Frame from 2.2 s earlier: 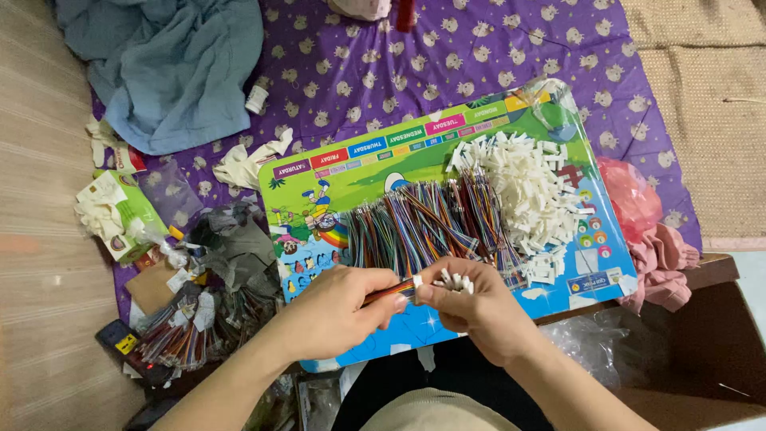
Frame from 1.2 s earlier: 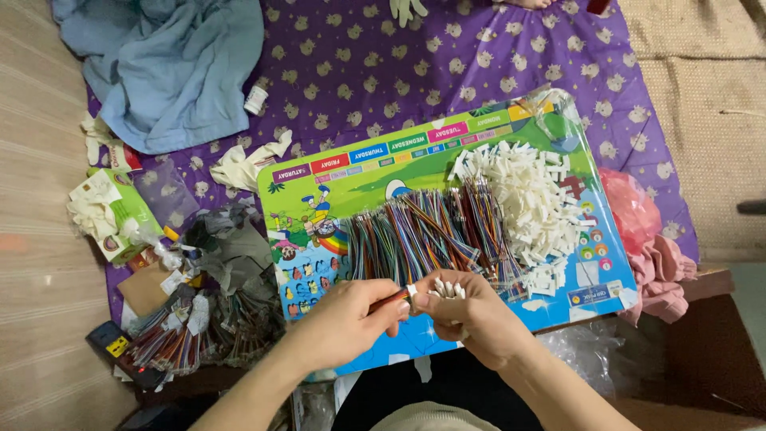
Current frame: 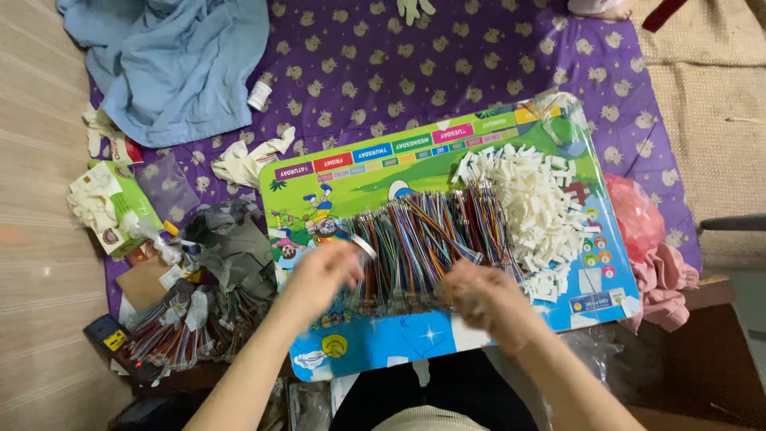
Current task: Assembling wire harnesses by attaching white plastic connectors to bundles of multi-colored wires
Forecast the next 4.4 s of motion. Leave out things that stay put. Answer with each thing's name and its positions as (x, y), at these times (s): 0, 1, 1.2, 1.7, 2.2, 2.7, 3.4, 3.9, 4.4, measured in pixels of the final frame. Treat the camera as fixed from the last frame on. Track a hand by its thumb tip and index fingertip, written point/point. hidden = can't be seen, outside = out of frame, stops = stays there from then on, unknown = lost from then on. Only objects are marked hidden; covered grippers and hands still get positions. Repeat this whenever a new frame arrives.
multi-colored wire bundle: (349, 273) (325, 250) stops
multi-colored wire bundle: hidden (448, 221) (456, 215) (442, 225) (418, 241) (416, 245) (441, 317) (445, 330) (445, 336)
handful of white plastic connectors: (470, 303) (499, 258) (495, 276) (488, 293) (489, 303) (493, 309) (524, 302) (525, 275) (520, 270)
left hand: (354, 257)/(363, 259) (475, 260)/(483, 260) (470, 258)/(482, 264) (465, 280)/(475, 273) (444, 255)/(421, 279) (433, 248)/(428, 265) (473, 278)/(471, 283) (475, 296)/(478, 285) (479, 297)/(479, 294)
right hand: (454, 284)/(449, 292) (470, 260)/(470, 268) (461, 275)/(457, 279) (451, 287)/(457, 302) (449, 296)/(456, 312) (453, 303)/(463, 314) (488, 247)/(473, 272) (468, 259)/(467, 297) (465, 255)/(464, 284)

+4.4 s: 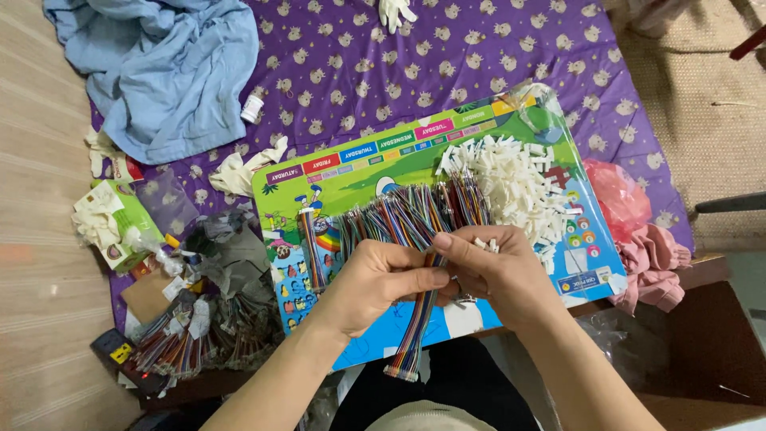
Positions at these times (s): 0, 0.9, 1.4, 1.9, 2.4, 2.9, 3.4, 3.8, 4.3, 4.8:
multi-colored wire bundle: (420, 314) (403, 285) (393, 277) (392, 270) (387, 278) (376, 303) (380, 302) (375, 304) (368, 304) (366, 305)
handful of white plastic connectors: (486, 245) (477, 273) (466, 284) (472, 286) (469, 264) (478, 262) (480, 268) (476, 271) (473, 274) (468, 273)
left hand: (451, 275)/(451, 273) (430, 261)/(437, 268) (429, 275)/(436, 275) (428, 267)/(436, 266) (431, 277)/(437, 280) (432, 299)/(429, 307) (431, 298)/(428, 306) (424, 301)/(422, 308) (418, 299)/(418, 307) (426, 292)/(415, 308)
right hand: (435, 236)/(436, 263) (461, 246)/(433, 231) (434, 247)/(427, 249) (439, 262)/(428, 266) (443, 276)/(436, 268) (452, 280)/(444, 269) (452, 287)/(447, 276) (449, 291)/(445, 279) (443, 290)/(438, 280) (428, 281)/(432, 280)

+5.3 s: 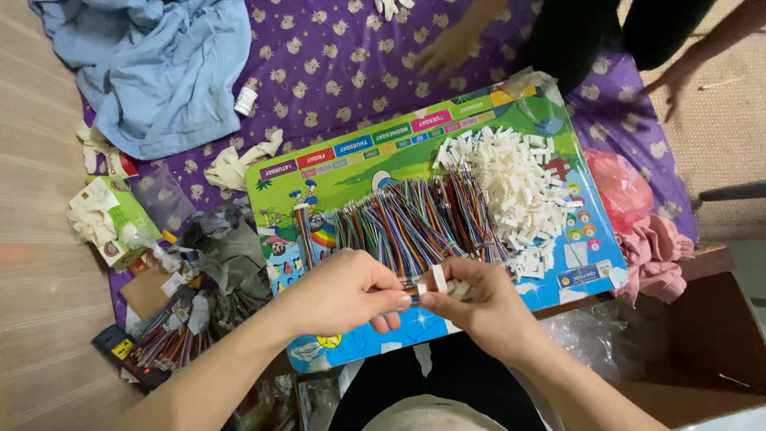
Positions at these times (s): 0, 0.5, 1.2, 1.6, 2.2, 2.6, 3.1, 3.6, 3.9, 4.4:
multi-colored wire bundle: (359, 306) (369, 296) (301, 255) (305, 247) stops
multi-colored wire bundle: hidden hidden hidden (429, 230) (448, 203) (420, 229) (402, 228) (420, 305) (421, 311) (413, 301)
handful of white plastic connectors: (458, 289) (456, 280) hidden hidden (488, 267) (477, 277) (479, 290) (496, 273) (492, 266) (486, 271)
left hand: (411, 302)/(398, 323) (406, 293)/(384, 311) (301, 226)/(294, 224) (407, 253)/(412, 249) (447, 250)/(453, 260) (442, 237)/(439, 257) (388, 185)/(404, 183) (443, 274)/(445, 267) (455, 277)/(455, 271) (432, 271)/(433, 276)
right hand: (418, 296)/(423, 297) (417, 283)/(420, 284) (473, 217)/(468, 234) (446, 250)/(447, 252) (452, 256)/(464, 277) (442, 274)/(459, 293) (440, 287)/(456, 308) (467, 246)/(437, 246) (460, 233)/(450, 256) (461, 237)/(465, 273)

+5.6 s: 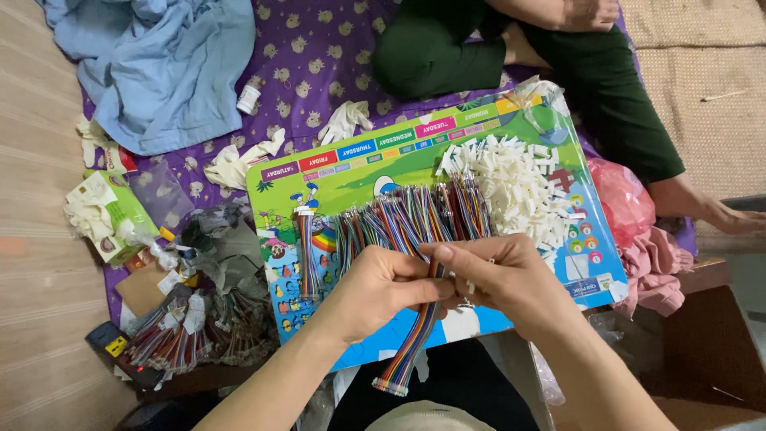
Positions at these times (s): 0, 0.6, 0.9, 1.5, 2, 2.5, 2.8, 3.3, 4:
multi-colored wire bundle: hidden hidden hidden (418, 332) (431, 372) hidden hidden hidden (364, 326)
handful of white plastic connectors: (472, 285) (481, 271) (485, 265) (483, 290) (481, 272) (492, 274) (493, 273) (484, 271) (467, 287)
left hand: (459, 290)/(456, 290) (449, 263)/(452, 281) (446, 256)/(449, 276) (441, 284)/(442, 294) (448, 301)/(447, 306) (430, 311)/(429, 317) (427, 308)/(428, 313) (419, 301)/(419, 303) (414, 297)/(400, 323)
right hand: (442, 248)/(428, 266) (449, 235)/(434, 255) (475, 232)/(443, 216) (449, 262)/(440, 259) (446, 279)/(435, 275) (454, 288)/(443, 281) (453, 288)/(441, 280) (444, 286)/(440, 280) (423, 289)/(424, 295)

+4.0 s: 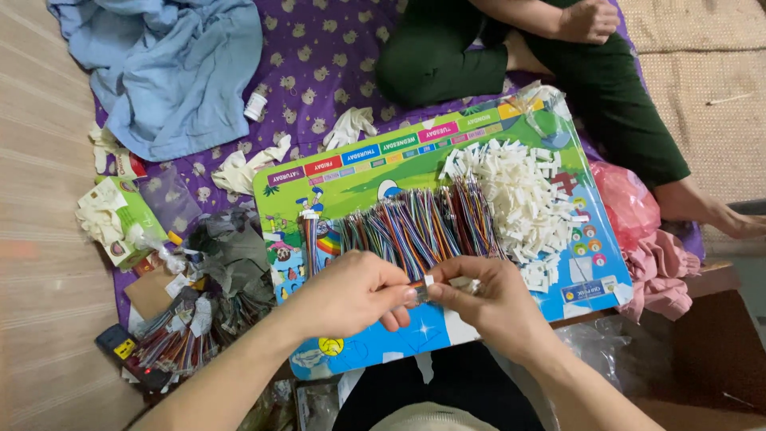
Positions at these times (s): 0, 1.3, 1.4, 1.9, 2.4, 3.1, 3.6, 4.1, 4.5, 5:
multi-colored wire bundle: (365, 305) (261, 136) (297, 233) (332, 251) stops
multi-colored wire bundle: hidden hidden hidden (436, 232) (470, 217) (424, 255) (434, 302) (434, 307) (424, 311) (419, 298)
left hand: (416, 296)/(402, 322) (260, 71)/(271, 85) (292, 178)/(301, 189) (408, 256)/(414, 260) (468, 265)/(474, 261) (408, 200)/(422, 195) (464, 276)/(467, 274) (458, 281)/(459, 284) (465, 280)/(467, 280) (455, 267)/(459, 279)
right hand: (425, 289)/(426, 295) (444, 231)/(455, 246) (444, 261)/(457, 272) (471, 256)/(476, 269) (466, 278)/(490, 309) (450, 312)/(456, 341) (449, 242)/(450, 268) (461, 245)/(464, 276) (440, 254)/(434, 258) (451, 236)/(445, 264)

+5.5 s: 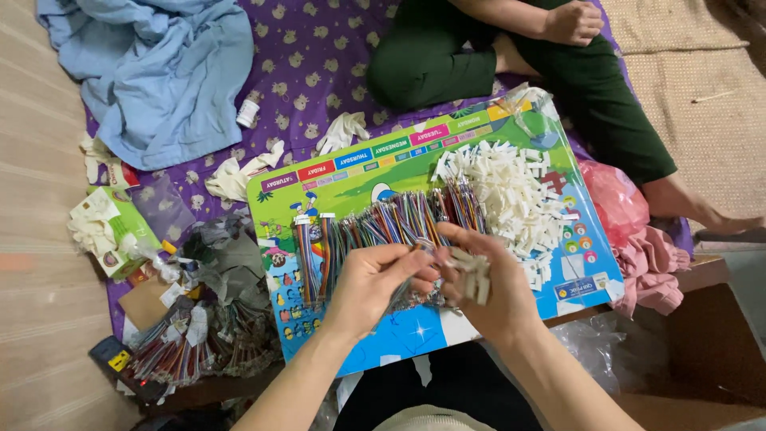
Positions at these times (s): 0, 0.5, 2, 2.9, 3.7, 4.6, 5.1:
multi-colored wire bundle: (401, 287) (404, 303) (385, 276) (368, 286) (368, 295) (367, 304) (368, 310)
handful of white plastic connectors: (472, 273) (477, 287) hidden (479, 254) (473, 264) (466, 275) (463, 276)
left hand: (427, 253)/(436, 261) (438, 279)/(446, 284) (437, 276)/(438, 285) (431, 279)/(431, 287) (429, 288)/(428, 293) (424, 299)/(427, 303) (426, 296)/(426, 306)
right hand: (464, 233)/(437, 230) (441, 258)/(433, 253) (448, 263)/(437, 259) (451, 269)/(443, 263) (445, 278)/(442, 278) (439, 287)/(440, 288) (437, 289)/(435, 290)

